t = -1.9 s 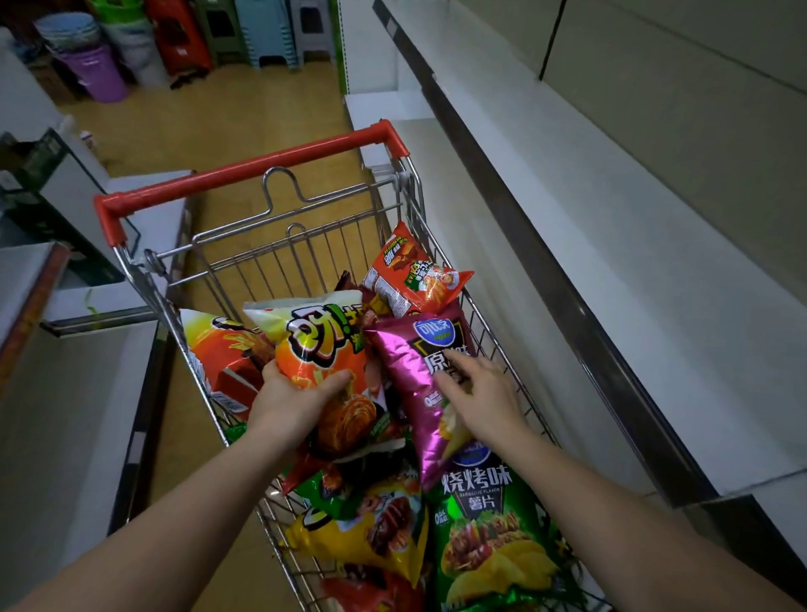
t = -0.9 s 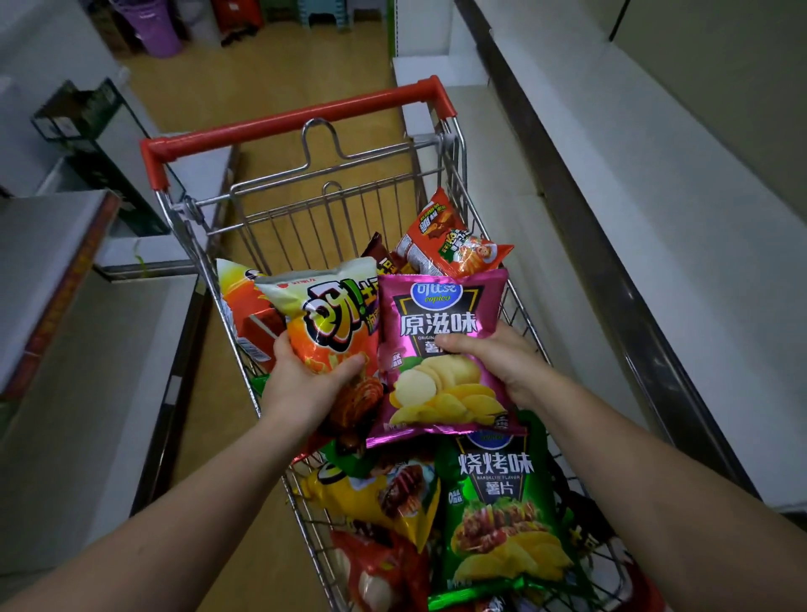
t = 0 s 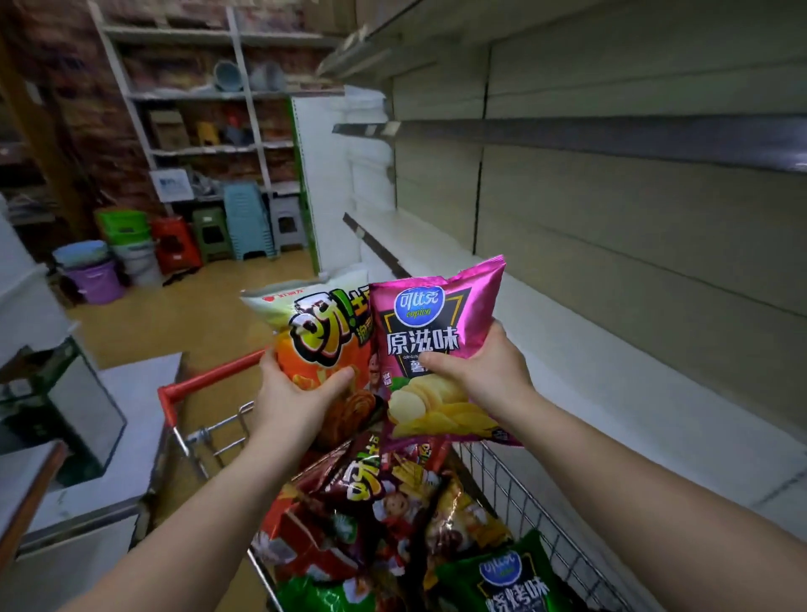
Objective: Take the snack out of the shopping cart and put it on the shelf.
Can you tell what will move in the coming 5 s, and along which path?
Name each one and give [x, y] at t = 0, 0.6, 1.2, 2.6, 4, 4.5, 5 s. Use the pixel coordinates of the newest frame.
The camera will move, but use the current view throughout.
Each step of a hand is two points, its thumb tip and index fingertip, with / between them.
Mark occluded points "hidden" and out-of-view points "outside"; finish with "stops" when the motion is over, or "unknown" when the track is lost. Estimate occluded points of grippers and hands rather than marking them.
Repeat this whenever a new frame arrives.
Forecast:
orange and white snack bag: [322, 353] [533, 266] hidden hidden hidden hidden hidden
pink Copico chip bag: [438, 360] outside hidden hidden hidden hidden hidden
left hand: [352, 364]/[284, 339] [636, 294]/[506, 209] unknown
right hand: [416, 355]/[458, 322] outside unknown

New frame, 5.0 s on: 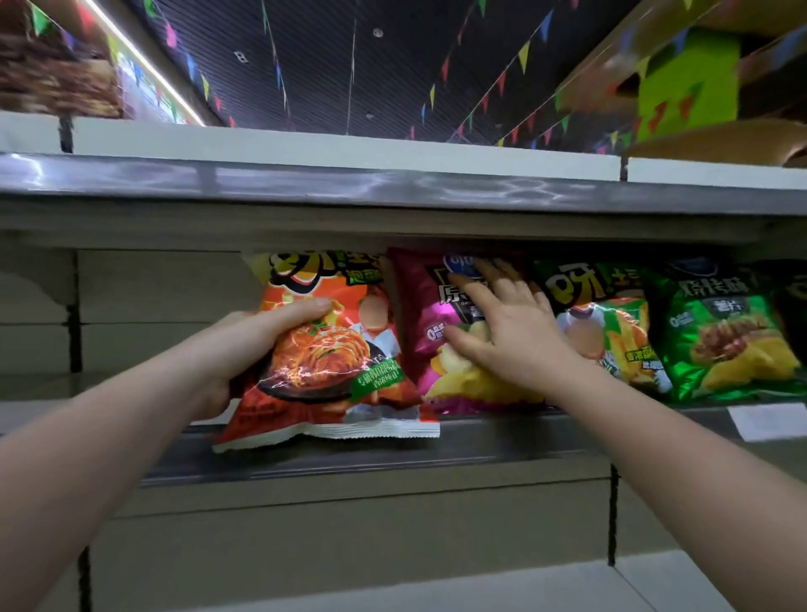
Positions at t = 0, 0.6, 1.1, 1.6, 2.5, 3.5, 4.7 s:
orange and white snack bag: [328, 347] [309, 341] [317, 327] [342, 318] [329, 304] hidden hidden
pink Copico chip bag: [456, 334] [476, 338] [476, 338] [476, 338] [476, 338] hidden hidden
left hand: [339, 312]/[325, 343] [317, 302]/[313, 330] [334, 296]/[315, 316] [352, 307]/[346, 320] [218, 331]/[211, 316] unknown
right hand: [436, 323]/[452, 274] [376, 288]/[378, 259] [338, 314]/[355, 303] [359, 306]/[380, 295] [241, 332]/[263, 317] unknown

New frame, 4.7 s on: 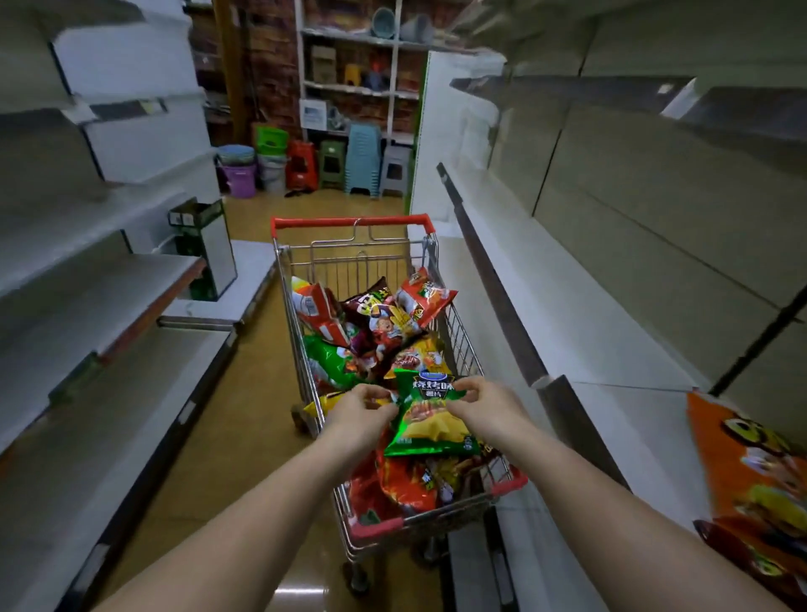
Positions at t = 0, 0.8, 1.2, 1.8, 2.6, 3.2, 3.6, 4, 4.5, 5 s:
green Copico barbecue chip bag: [429, 414] [434, 413] [437, 398] [390, 305] [351, 297] [362, 273] [400, 222] [460, 177] [622, 111] outside
dark brown potato stick bag: [376, 313] [376, 313] [376, 313] [383, 315] [392, 319] [412, 282] [478, 226] [561, 164] outside hidden
left hand: [396, 401]/[391, 395] [428, 385]/[399, 384] [437, 373]/[416, 377] [406, 284]/[384, 288] [360, 296]/[327, 282] [372, 270]/[340, 258] [414, 219]/[375, 199] [477, 171]/[440, 148] [637, 71]/[622, 53] unknown
right hand: [440, 399]/[448, 383] [441, 385]/[464, 387] [448, 366]/[463, 370] [407, 278]/[417, 280] [378, 323]/[391, 321] [399, 284]/[429, 281] [467, 222]/[511, 217] [552, 165]/[617, 149] outside unknown

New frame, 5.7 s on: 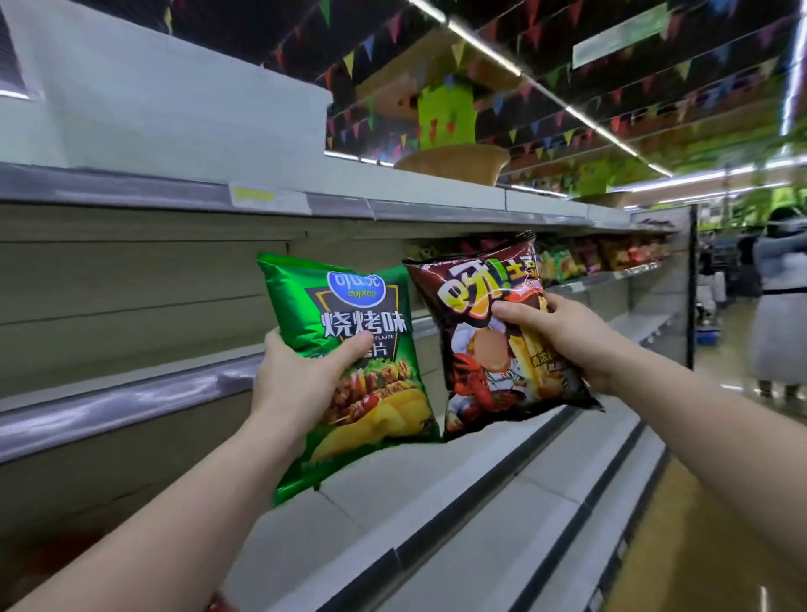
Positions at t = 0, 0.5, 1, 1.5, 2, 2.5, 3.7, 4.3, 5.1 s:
green Copico barbecue chip bag: [353, 368] [473, 300] [496, 267] [520, 257] [531, 257] [529, 260] [525, 264] hidden hidden
dark brown potato stick bag: [498, 338] [554, 305] [518, 274] [466, 269] [477, 270] hidden hidden hidden hidden
left hand: [383, 332]/[329, 322] [466, 279]/[449, 292] [471, 257]/[455, 272] [474, 253]/[460, 268] [491, 253]/[469, 266] [496, 254]/[473, 270] [408, 280]/[407, 279] [143, 470]/[118, 467] unknown
right hand: [486, 311]/[495, 310] [544, 285]/[549, 288] [508, 253]/[507, 269] [460, 253]/[453, 261] [465, 258]/[464, 264] [503, 256]/[495, 242] [458, 277]/[443, 268] [259, 413]/[215, 404] outside

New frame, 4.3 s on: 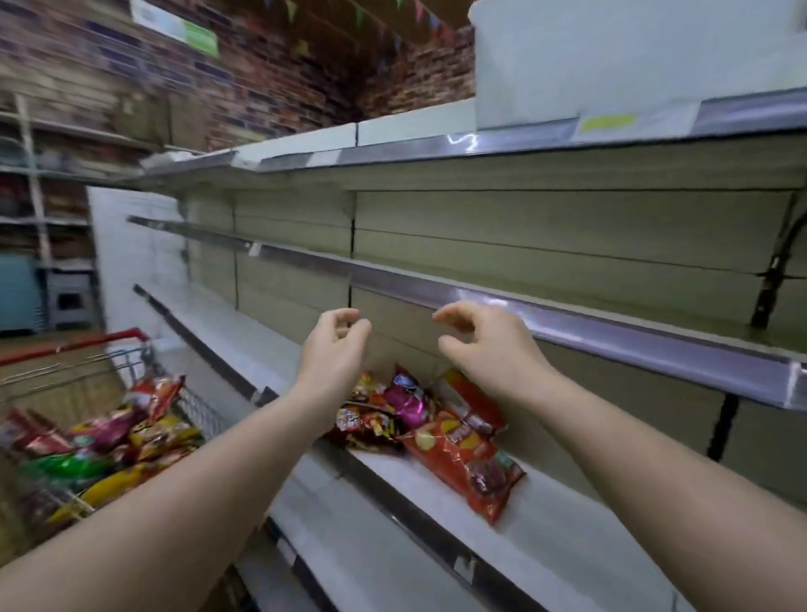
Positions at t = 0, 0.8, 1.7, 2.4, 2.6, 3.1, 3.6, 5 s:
yellow potato stick bag: [107, 490] [107, 490] [107, 490] [116, 486] [117, 497] [122, 493] [144, 457] [115, 428]
left hand: [362, 316]/[362, 310] [215, 345]/[211, 345] [115, 408]/[113, 411] [114, 468]/[82, 510] [108, 481]/[79, 523] [114, 466]/[80, 521] [138, 439]/[110, 465] [124, 410]/[84, 427]
right hand: [441, 333]/[427, 310] [266, 345]/[262, 337] [160, 393]/[161, 392] [132, 460]/[130, 462] [120, 466]/[121, 470] [122, 467]/[127, 474] [133, 438]/[140, 446] [144, 426]/[157, 430]

